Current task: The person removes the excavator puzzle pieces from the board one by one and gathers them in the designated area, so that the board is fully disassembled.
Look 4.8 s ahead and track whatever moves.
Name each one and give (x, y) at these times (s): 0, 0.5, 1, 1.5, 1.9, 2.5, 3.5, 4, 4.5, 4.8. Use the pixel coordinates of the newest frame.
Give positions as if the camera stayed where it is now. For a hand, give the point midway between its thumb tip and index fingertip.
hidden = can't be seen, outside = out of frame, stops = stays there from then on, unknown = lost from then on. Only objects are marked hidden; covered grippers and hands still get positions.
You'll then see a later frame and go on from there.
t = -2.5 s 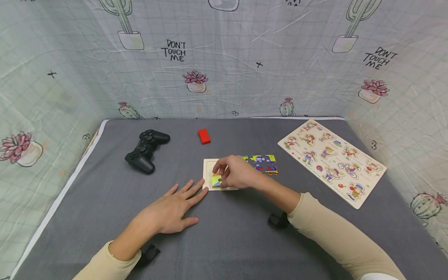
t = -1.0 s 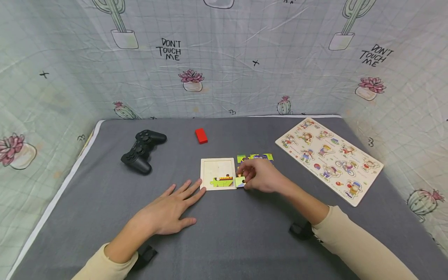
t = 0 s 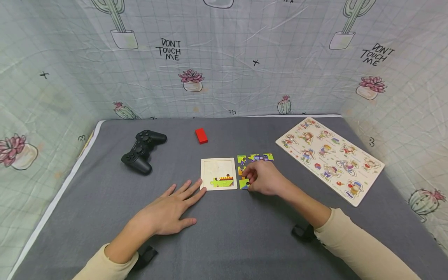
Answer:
right hand: (246, 185) (246, 185) (246, 185) (240, 184) (228, 182) (217, 183) stops

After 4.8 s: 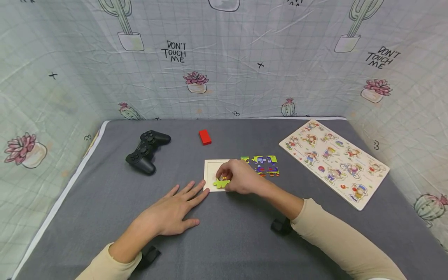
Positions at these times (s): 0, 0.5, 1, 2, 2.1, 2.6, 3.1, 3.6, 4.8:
green edge puzzle piece with tabs: (222, 183) (228, 180) (237, 180) (257, 181) (257, 182) (261, 183) (263, 184) stops
right hand: (220, 185) (227, 183) (236, 181) (255, 183) (257, 183) (260, 184) (262, 186) (262, 186) (257, 184)

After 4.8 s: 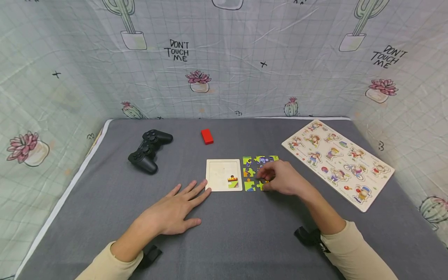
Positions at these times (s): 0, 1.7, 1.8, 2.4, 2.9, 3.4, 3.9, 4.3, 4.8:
green and red corner puzzle piece: (233, 182) (233, 182) (233, 183) (233, 182) (234, 181) (241, 180) (254, 180) (263, 180) (274, 182)
right hand: (259, 184) (232, 184) (232, 184) (231, 185) (232, 185) (241, 181) (252, 181) (261, 181) (272, 183)

